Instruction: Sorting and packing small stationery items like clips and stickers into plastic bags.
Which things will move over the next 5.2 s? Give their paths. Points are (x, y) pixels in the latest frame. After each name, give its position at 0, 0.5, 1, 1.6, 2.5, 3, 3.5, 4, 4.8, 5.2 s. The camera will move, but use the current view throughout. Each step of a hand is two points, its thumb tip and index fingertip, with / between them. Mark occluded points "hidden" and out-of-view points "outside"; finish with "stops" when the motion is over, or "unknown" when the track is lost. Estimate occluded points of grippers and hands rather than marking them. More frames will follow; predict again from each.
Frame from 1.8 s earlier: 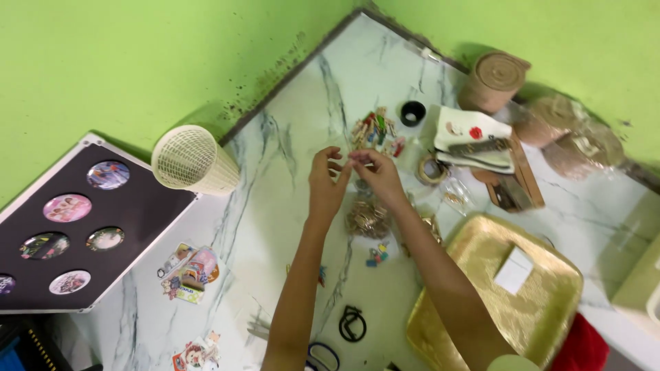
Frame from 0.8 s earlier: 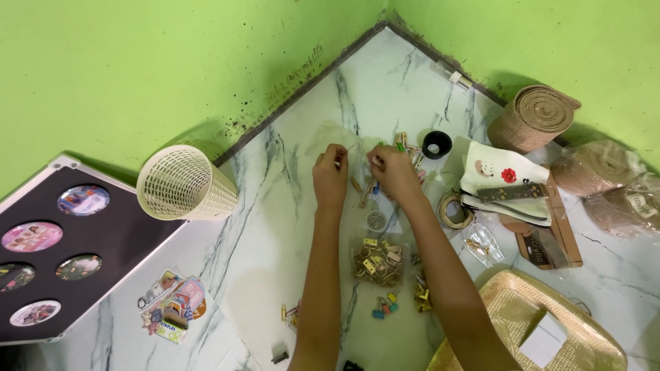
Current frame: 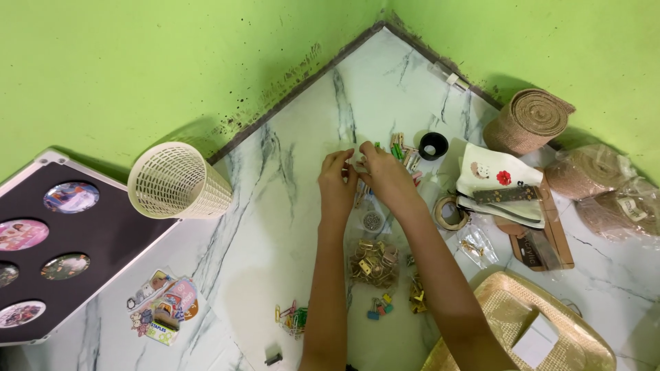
clear plastic zip bag: (346, 163) (343, 165) (348, 166) (349, 165) (350, 163) (352, 163) (350, 161) (325, 155) (353, 148) (358, 142)
small black plastic cup: (433, 146) (433, 146) (433, 146) (433, 146) (433, 146) (433, 146) (433, 146) (433, 146) (421, 138) (403, 113)
left hand: (350, 166)/(352, 150) (340, 165)/(339, 149) (344, 168)/(346, 152) (347, 169)/(346, 148) (358, 170)/(360, 158) (358, 168)/(352, 149) (355, 167)/(347, 148) (320, 157)/(322, 150) (353, 153)/(357, 138) (361, 153)/(365, 139)
right hand: (361, 173)/(363, 152) (370, 204)/(352, 181) (375, 175)/(375, 166) (376, 189)/(372, 155) (374, 195)/(375, 183) (367, 175)/(364, 154) (359, 171)/(357, 164) (338, 225)/(325, 214) (373, 172)/(377, 144) (387, 159)/(385, 150)

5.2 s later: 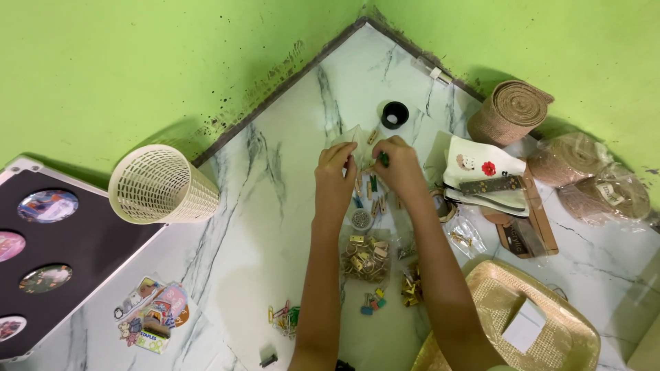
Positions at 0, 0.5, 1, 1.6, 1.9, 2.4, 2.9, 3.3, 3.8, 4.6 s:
clear plastic zip bag: (348, 147) (341, 153) (342, 156) (338, 156) (341, 158) (343, 158) (339, 162) (345, 160) stops
bunch of colorful mini wooden clothespins: (378, 170) (365, 165) (365, 187) (370, 188) (369, 191) (367, 198) (367, 202) (371, 199) (371, 199) (364, 190)
left hand: (351, 158)/(355, 144) (348, 155)/(345, 139) (343, 161)/(343, 143) (336, 164)/(336, 144) (339, 163)/(340, 145) (343, 167)/(343, 147) (338, 167)/(336, 146) (341, 169)/(342, 149) (346, 173)/(349, 150) (345, 173)/(347, 151)
right hand: (377, 163)/(376, 154) (356, 145)/(356, 137) (371, 165)/(358, 161) (371, 204)/(356, 157) (371, 193)/(359, 178) (362, 156)/(369, 140) (352, 171)/(346, 149) (400, 219)/(390, 166) (390, 182)/(383, 174) (372, 178)/(366, 168)

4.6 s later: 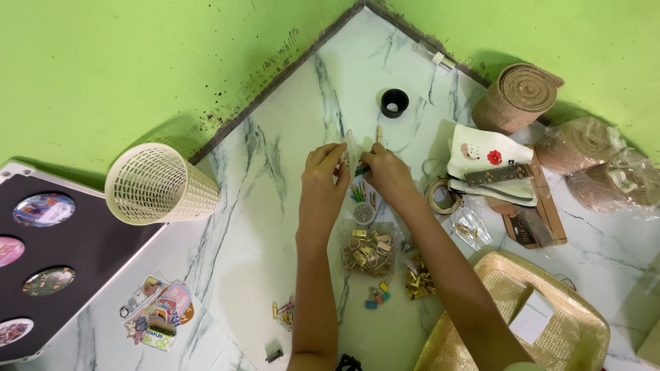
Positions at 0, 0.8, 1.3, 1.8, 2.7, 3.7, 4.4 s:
clear plastic zip bag: (348, 154) (333, 154) (332, 157) (339, 156) (336, 158) (335, 158) (329, 158)
bunch of colorful mini wooden clothespins: (364, 183) (347, 157) (359, 186) (359, 186) (353, 165) (357, 178) (340, 155)
left hand: (344, 167)/(346, 144) (338, 162)/(335, 137) (335, 164)/(330, 141) (341, 166)/(338, 143) (340, 169)/(335, 143) (335, 166)/(332, 142) (331, 168)/(329, 141)
right hand: (373, 172)/(366, 161) (342, 157)/(336, 136) (361, 146)/(354, 131) (401, 194)/(389, 177) (349, 152)/(344, 137) (356, 177)/(351, 164) (339, 164)/(334, 141)

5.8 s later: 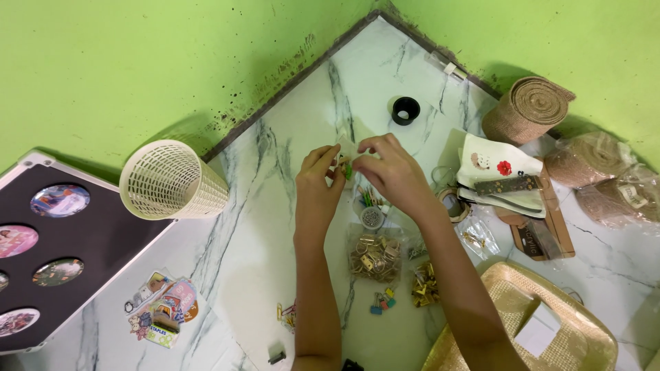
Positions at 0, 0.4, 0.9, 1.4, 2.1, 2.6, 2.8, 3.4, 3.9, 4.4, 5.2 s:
clear plastic zip bag: (341, 159) (341, 164) (340, 163) (339, 165) (338, 164) (334, 167) (336, 165) (334, 166) (330, 167) (330, 171) (327, 297)
bunch of colorful mini wooden clothespins: (344, 167) (341, 167) (340, 166) (339, 167) (338, 168) (338, 167) (339, 164) (334, 168) (331, 166) (328, 173) (329, 318)
left hand: (340, 168)/(339, 143) (341, 169)/(340, 144) (338, 169)/(339, 143) (337, 168)/(337, 145) (340, 171)/(339, 144) (336, 172)/(333, 144) (337, 173)/(336, 145) (333, 170)/(332, 144) (331, 169)/(329, 144) (328, 173)/(327, 145) (306, 278)/(305, 256)
right hand: (357, 172)/(357, 167) (386, 214)/(374, 186) (378, 210)/(350, 199) (357, 207)/(355, 171) (377, 171)/(380, 166) (344, 170)/(342, 159) (339, 173)/(338, 146) (359, 191)/(355, 182) (349, 160)/(346, 148) (353, 170)/(341, 158) (341, 288)/(339, 280)

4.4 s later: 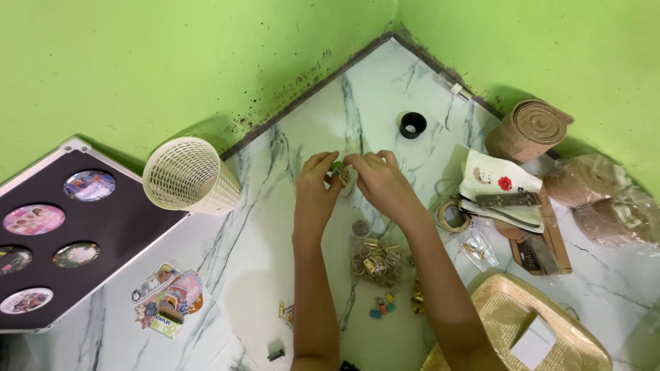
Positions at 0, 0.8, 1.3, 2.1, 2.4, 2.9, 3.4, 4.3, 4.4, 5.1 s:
clear plastic zip bag: (339, 174) (331, 289) (325, 341) outside outside outside outside outside (346, 370) (363, 349)
bunch of colorful mini wooden clothespins: (337, 175) (333, 302) (324, 349) outside outside outside outside outside outside (363, 354)
left hand: (337, 176)/(338, 150) (313, 269)/(314, 247) (300, 328)/(300, 322) (281, 362)/(279, 357) outside/(291, 365) (288, 368)/(285, 360) outside (338, 357)/(341, 347) (341, 344)/(342, 335) (350, 345)/(353, 333)
right hand: (361, 174)/(350, 162) (345, 283)/(343, 274) (357, 340)/(355, 321) outside outside outside outside/(332, 370) outside/(364, 370) outside/(357, 357) (382, 354)/(381, 342)

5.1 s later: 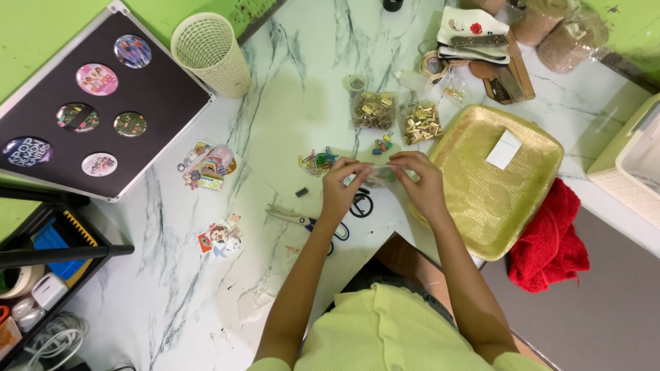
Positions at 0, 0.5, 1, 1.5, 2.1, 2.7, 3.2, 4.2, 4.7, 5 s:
clear plastic zip bag: (378, 172) (374, 172) (371, 167) (376, 176) (335, 130) (321, 109) (324, 112) (346, 96) stops
bunch of colorful mini wooden clothespins: (378, 176) (374, 178) (371, 173) (376, 177) (335, 131) (321, 109) (323, 112) (346, 97) stops
gold rectangular tray: (488, 180) (488, 180) (488, 180) (488, 180) (488, 180) (488, 180) (488, 180) (488, 180) (495, 149) (482, 154)
left hand: (367, 172)/(369, 163) (359, 168)/(359, 161) (368, 180)/(364, 164) (377, 192)/(366, 161) (331, 139)/(312, 117) (331, 147)/(320, 113) (330, 154)/(324, 121) (422, 201)/(429, 175) (421, 179)/(404, 163) (424, 184)/(410, 164)
right hand: (395, 171)/(392, 162) (389, 169)/(389, 165) (382, 185)/(376, 163) (381, 193)/(377, 168) (344, 140)/(359, 111) (335, 151)/(326, 119) (334, 153)/(328, 120) (429, 203)/(438, 178) (470, 212)/(473, 198) (457, 209)/(462, 196)

